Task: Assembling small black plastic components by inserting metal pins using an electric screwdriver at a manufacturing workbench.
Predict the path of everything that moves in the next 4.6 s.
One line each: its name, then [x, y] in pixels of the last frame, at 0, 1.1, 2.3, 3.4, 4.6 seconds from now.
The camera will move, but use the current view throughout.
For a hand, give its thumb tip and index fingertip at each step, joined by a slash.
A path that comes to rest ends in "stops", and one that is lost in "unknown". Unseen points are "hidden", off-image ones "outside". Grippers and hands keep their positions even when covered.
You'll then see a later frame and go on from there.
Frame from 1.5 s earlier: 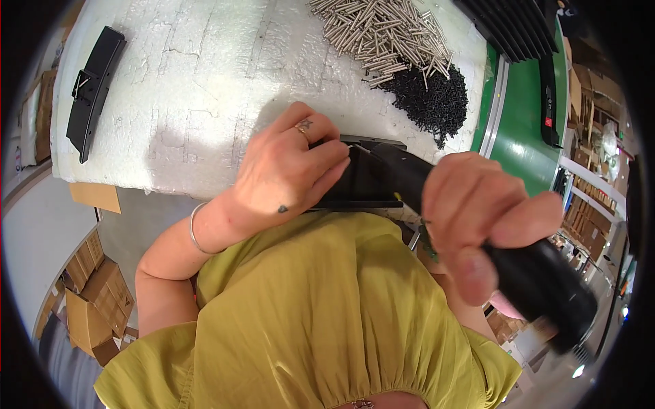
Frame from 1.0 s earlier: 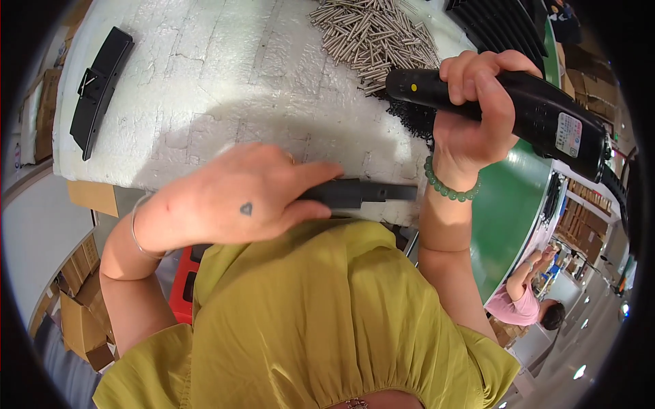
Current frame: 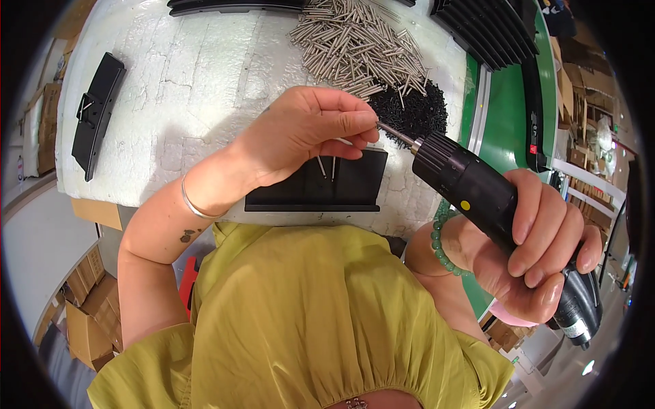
black electric screwdriver: [507, 215] [518, 209] [534, 224] [523, 217] [434, 210]
black plastic panel: [317, 181] [301, 176] hidden [92, 99] [92, 99]
black plastic panel: hidden outside outside [317, 181] [317, 181]
left hand: [366, 111]/[372, 122] [285, 210]/[294, 131] outside [353, 105]/[346, 105] [304, 165]/[312, 152]
right hand: [549, 295]/[586, 264] [552, 256]/[569, 234] [550, 255]/[574, 239] [543, 243]/[571, 222] [435, 250]/[481, 216]

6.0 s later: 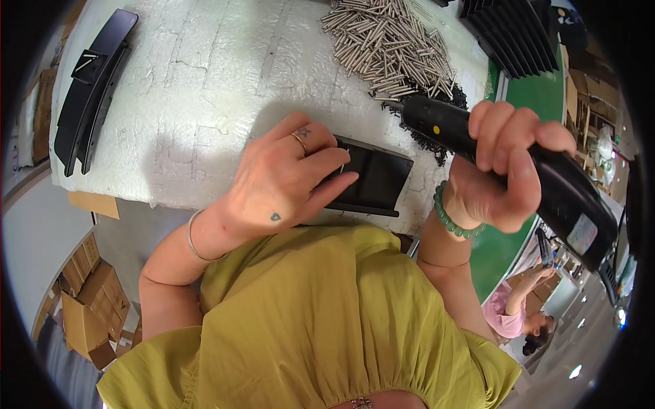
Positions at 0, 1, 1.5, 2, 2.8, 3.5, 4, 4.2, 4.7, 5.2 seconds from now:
black electric screwdriver: [512, 158] [542, 206] [530, 222] [537, 223] [487, 242] [481, 237] [487, 233] [505, 162] [522, 185] [525, 226]
black plastic panel: [346, 176] [348, 178] [348, 178] [348, 178] [348, 178] [348, 178] [348, 178] [346, 182] [346, 193] [334, 182]
left hand: [344, 176]/[342, 161] [394, 116]/[397, 104] [402, 145]/[403, 129] [376, 101]/[370, 97] [340, 160]/[348, 152] [342, 160]/[349, 155] [341, 171]/[350, 157] [337, 197]/[356, 152] [333, 190]/[335, 166] [363, 141]/[380, 126]
right hand: [522, 168]/[555, 132] [558, 247]/[589, 228] [550, 272]/[581, 249] [543, 261]/[569, 244] [483, 288]/[527, 272] [459, 269]/[507, 253] [471, 259]/[519, 232] [518, 171]/[551, 128] [543, 211]/[583, 175] [548, 293]/[589, 268]

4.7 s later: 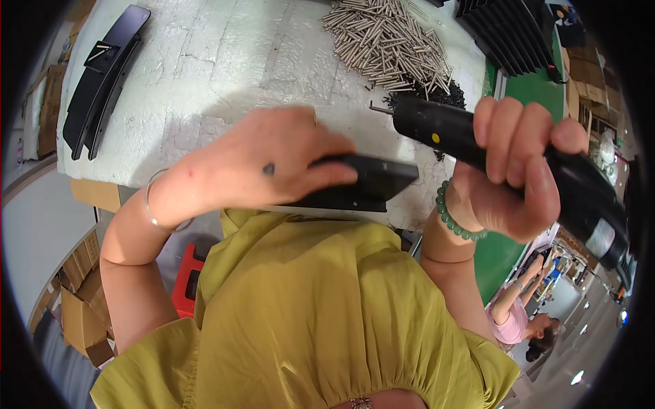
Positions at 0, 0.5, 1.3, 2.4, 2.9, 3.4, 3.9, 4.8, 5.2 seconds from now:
black electric screwdriver: [512, 153] [520, 199] [522, 206] [467, 206] [459, 197] [441, 209] [484, 147] [516, 169] [517, 186]
black plastic panel: [343, 182] [332, 171] stops
silver metal pin: hidden hidden hidden [327, 142] [330, 143] [335, 150] [331, 150] [325, 157] [325, 157]
left hand: [330, 180]/[333, 157] [359, 132]/[374, 115] [358, 68]/[380, 44] [309, 158]/[318, 147] [309, 160]/[321, 148] [325, 170]/[329, 163] [327, 180]/[326, 169] [361, 111]/[371, 95] [378, 120]/[388, 104]
right hand: [536, 181]/[571, 136] [551, 267]/[591, 236] [530, 247]/[562, 229] [464, 258]/[516, 229] [457, 244]/[511, 210] [391, 264]/[463, 227] [497, 180]/[532, 141] [545, 233]/[585, 196] [539, 236]/[569, 207]

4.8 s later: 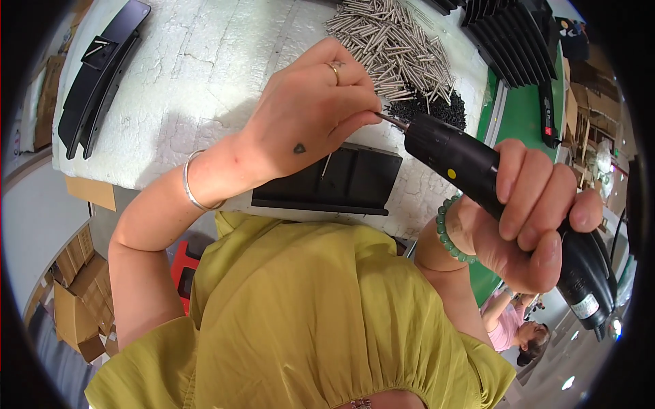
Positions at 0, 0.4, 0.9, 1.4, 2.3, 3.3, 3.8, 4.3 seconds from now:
black electric screwdriver: [517, 194] [516, 208] [525, 219] [503, 232] [467, 225] [459, 223] [548, 231] [530, 205]
black plastic panel: [327, 180] [327, 180] [327, 180] [327, 180] [327, 180] [327, 180] [284, 96] [96, 63]
silver metal pin: [326, 165] [326, 165] [326, 165] hidden hidden hidden [257, 135] hidden
silver metal pin: hidden hidden hidden [346, 146] [346, 153] [344, 163] [272, 109] hidden
left hand: [364, 119]/[376, 105] [381, 130]/[392, 115] [378, 87]/[375, 82] [335, 148]/[344, 137] [325, 159]/[332, 153] [325, 174]/[337, 163] [256, 81]/[321, 86] [113, 63]/[91, 35]
right hand: [540, 257]/[581, 226] [534, 257]/[564, 231] [536, 248]/[560, 227] [517, 281]/[551, 261] [459, 266]/[509, 248] [451, 260]/[497, 235] [565, 262]/[587, 245] [548, 224]/[560, 206]

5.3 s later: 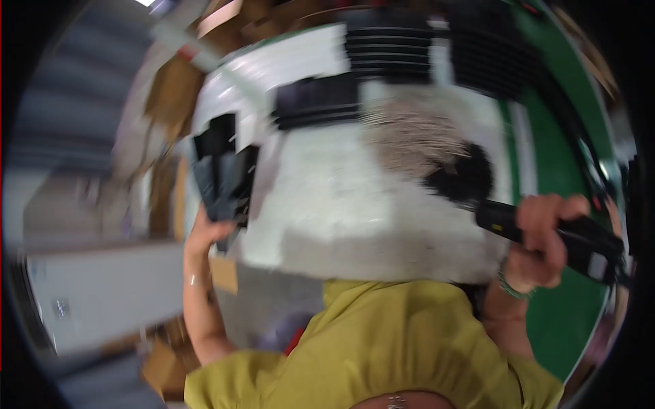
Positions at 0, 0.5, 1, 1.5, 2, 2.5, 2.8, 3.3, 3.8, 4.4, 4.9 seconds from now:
black electric screwdriver: [548, 233] [559, 355] [578, 290] [525, 231] [494, 176] [498, 187] [507, 200] [505, 219] [503, 225] [521, 223] [520, 229]
black plastic panel: [225, 184] [569, 266] [554, 278] [523, 297] [523, 297] [523, 297] [523, 297] [523, 297] hidden hidden hidden
black plastic panel: [242, 187] [572, 276] [560, 284] [535, 299] [535, 299] [535, 299] [535, 299] [535, 299] hidden hidden hidden
black plastic panel: [215, 176] [566, 255] [548, 268] [512, 288] [512, 288] [512, 288] [512, 288] [512, 288] hidden hidden hidden
black plastic panel: [315, 95] [315, 95] [315, 95] [309, 91] [389, 248] stops
left hand: [230, 230]/[225, 186] [538, 266]/[580, 248] [430, 124]/[416, 102] [298, 115]/[287, 71] [385, 272]/[399, 221] [409, 203]/[412, 183] [426, 202]/[424, 191] [428, 212]/[419, 201] [429, 194]/[431, 183] [416, 169]/[416, 164] [431, 200]/[436, 191]
right hand: [549, 237]/[562, 207] [555, 381]/[576, 371] [589, 300]/[603, 284] [534, 237]/[548, 200] [483, 169]/[493, 137] [493, 181]/[504, 147] [523, 199]/[535, 156] [516, 234]/[541, 196] [505, 241]/[527, 212] [533, 239]/[552, 204] [542, 262]/[562, 228]

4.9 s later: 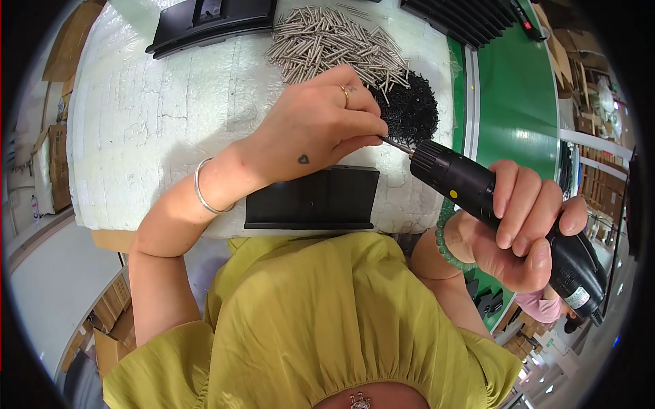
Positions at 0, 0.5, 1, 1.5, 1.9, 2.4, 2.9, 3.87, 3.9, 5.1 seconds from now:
black electric screwdriver: [512, 210] [497, 232] [499, 213] [480, 220] [408, 232] [397, 222] [380, 226] [425, 101] [431, 101] [498, 208]
silver metal pin: hidden hidden hidden [279, 120] [304, 174] [307, 173] [311, 178] [304, 184] stops
left hand: [370, 139]/[379, 128] [356, 157]/[372, 147] [336, 88]/[334, 82] [293, 126]/[293, 118] [292, 183]/[294, 174] [294, 183]/[298, 175] [302, 190]/[302, 182] [291, 154]/[287, 145] [291, 145]/[289, 134] [336, 154]/[329, 147]
right hand: [534, 258]/[567, 228] [500, 285]/[543, 262] [503, 236]/[540, 211] [491, 256]/[532, 226] [398, 291]/[450, 258] [391, 276]/[439, 241] [361, 271]/[404, 241] [423, 102]/[450, 56] [433, 103]/[460, 57] [484, 249]/[520, 205]

